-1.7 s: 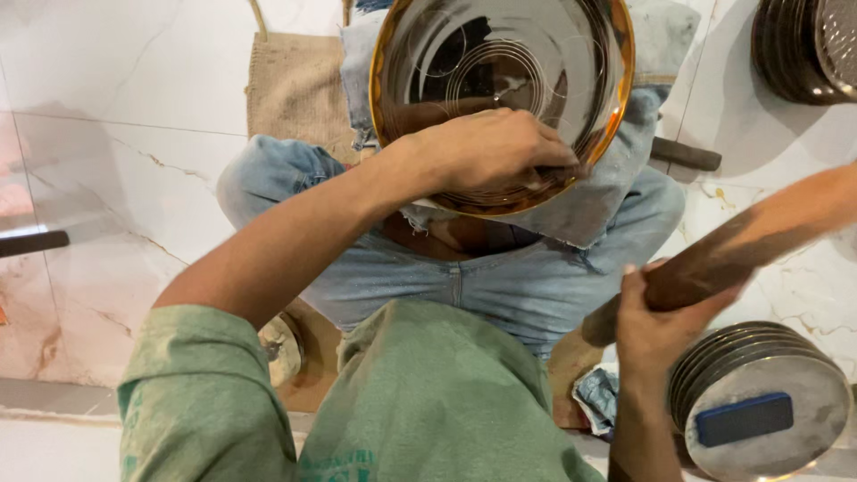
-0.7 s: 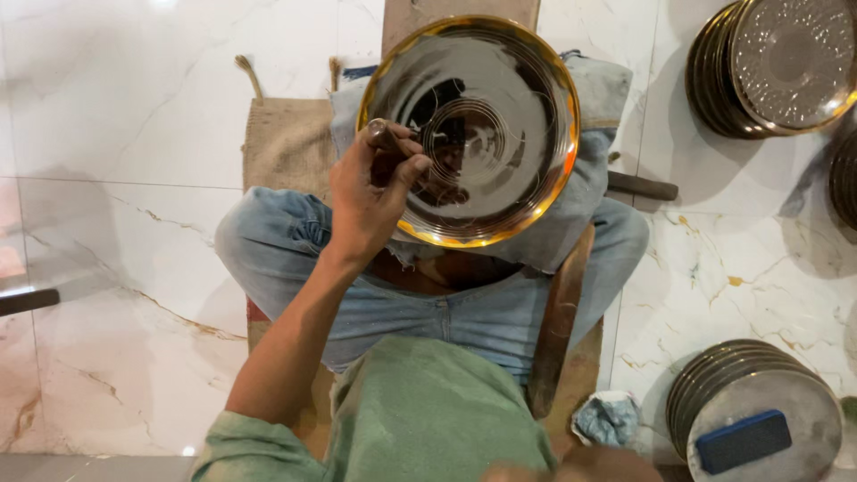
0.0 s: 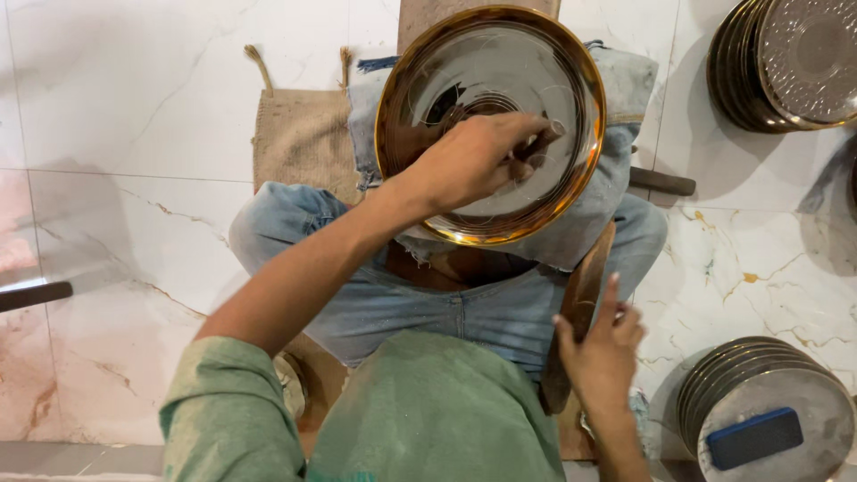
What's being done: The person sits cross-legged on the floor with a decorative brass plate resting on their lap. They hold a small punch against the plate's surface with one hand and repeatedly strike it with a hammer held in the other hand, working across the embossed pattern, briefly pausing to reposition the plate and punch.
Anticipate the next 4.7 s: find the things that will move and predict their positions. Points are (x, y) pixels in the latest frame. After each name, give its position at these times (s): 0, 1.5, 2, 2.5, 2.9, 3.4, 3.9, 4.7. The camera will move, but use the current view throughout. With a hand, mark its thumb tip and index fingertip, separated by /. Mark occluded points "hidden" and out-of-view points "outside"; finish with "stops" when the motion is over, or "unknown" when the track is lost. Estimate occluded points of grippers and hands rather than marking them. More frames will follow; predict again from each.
wooden mallet stick: (577, 315) (644, 269) (667, 216) (556, 129) (595, 153) (628, 234) (706, 263) (513, 139)
small metal punch: (538, 142) (554, 156) (541, 169) (465, 148) (482, 146) (543, 184) (547, 171) (450, 167)
left hand: (530, 169)/(550, 119) (527, 186)/(567, 153) (524, 188)/(559, 160) (482, 162)/(462, 141) (489, 171)/(499, 131) (522, 196)/(551, 173) (518, 189)/(562, 160) (467, 163)/(447, 147)
right hand: (557, 324)/(613, 279) (580, 302)/(669, 276) (611, 259)/(703, 201) (659, 190)/(592, 95) (652, 211)/(653, 102) (607, 282)/(692, 245) (627, 258)/(744, 237) (627, 166)/(534, 98)

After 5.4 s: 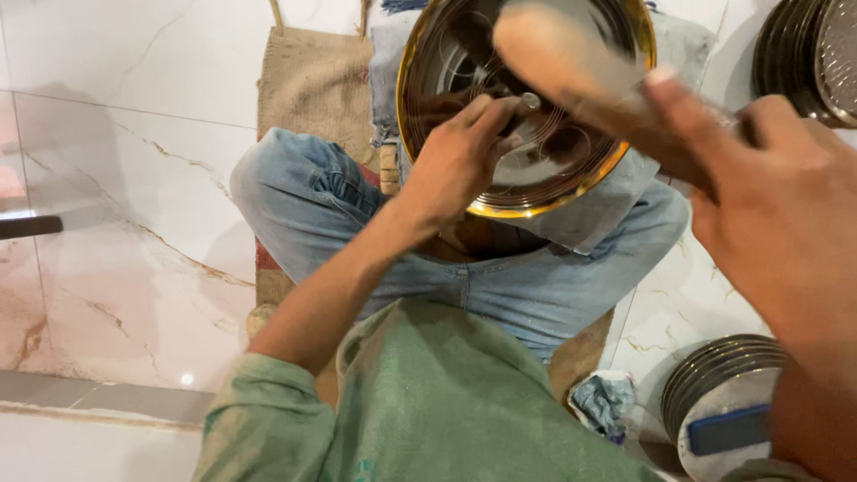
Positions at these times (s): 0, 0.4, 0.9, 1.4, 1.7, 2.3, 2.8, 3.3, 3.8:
wooden mallet stick: (619, 104) (730, 213) (715, 216) (627, 166) (679, 107) (571, 135) (671, 110) (632, 238) (749, 117)
small metal punch: (517, 112) (560, 151) (558, 122) (545, 127) (507, 106) (510, 112) (513, 117) (544, 134) (521, 113)
left hand: (514, 137)/(514, 102) (535, 168)/(567, 143) (529, 151)/(568, 105) (528, 150)/(563, 109) (506, 141)/(516, 94) (466, 145)/(449, 134) (512, 149)/(515, 112) (538, 158)/(563, 123) (510, 144)/(524, 90)
right hand: (675, 172)/(678, 62) (628, 247)/(729, 196) (626, 258)/(730, 223) (636, 220)/(708, 148) (682, 193)/(659, 95) (602, 129)/(477, 52) (685, 215)/(669, 108) (602, 289)/(667, 237) (668, 199)/(766, 122)

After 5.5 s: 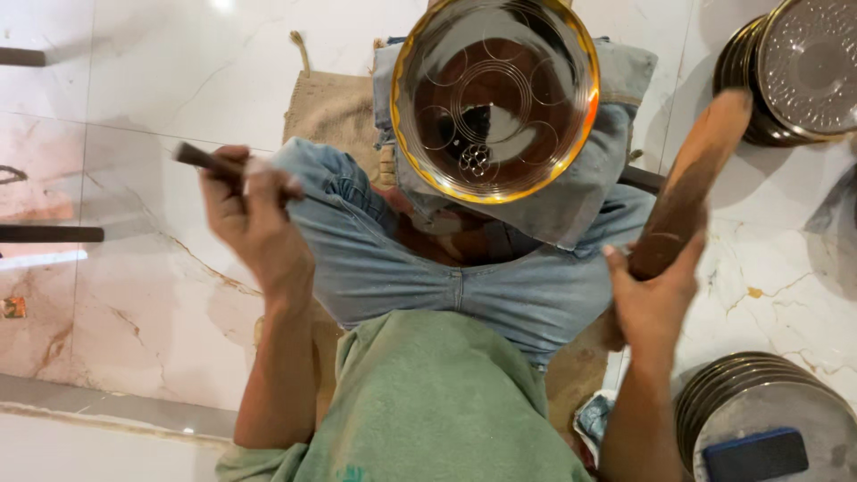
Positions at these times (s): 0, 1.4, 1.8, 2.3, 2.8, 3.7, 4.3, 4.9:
wooden mallet stick: (679, 208) (619, 262) (622, 262) (619, 268) (615, 297) (588, 283) (567, 163) (592, 100)
small metal punch: (230, 169) hidden (360, 135) (359, 134) (538, 208) (532, 194) (454, 152) (489, 152)
right hand: (604, 251)/(690, 208) (582, 282)/(631, 248) (580, 283)/(628, 253) (579, 287)/(622, 258) (579, 312)/(629, 290) (568, 307)/(599, 281) (573, 220)/(615, 152) (617, 178)/(612, 91)

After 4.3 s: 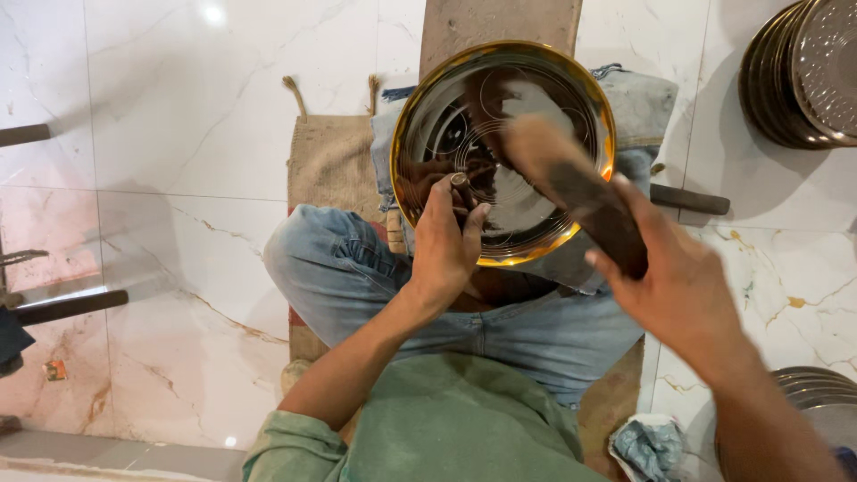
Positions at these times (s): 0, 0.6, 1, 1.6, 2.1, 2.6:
wooden mallet stick: (583, 198) (606, 140) (629, 262) (590, 291) (633, 323) (642, 310)
small metal punch: (462, 193) (499, 190) (534, 233) (536, 251) (549, 233) (545, 240)
left hand: (485, 206)/(462, 175) (502, 216)/(507, 178) (520, 248)/(554, 223) (510, 259)/(543, 251) (527, 248)/(565, 225) (521, 256)/(561, 239)
right hand: (594, 257)/(635, 186) (640, 218)/(628, 133) (612, 300)/(670, 261) (579, 318)/(641, 295) (580, 330)/(645, 310) (589, 322)/(645, 291)

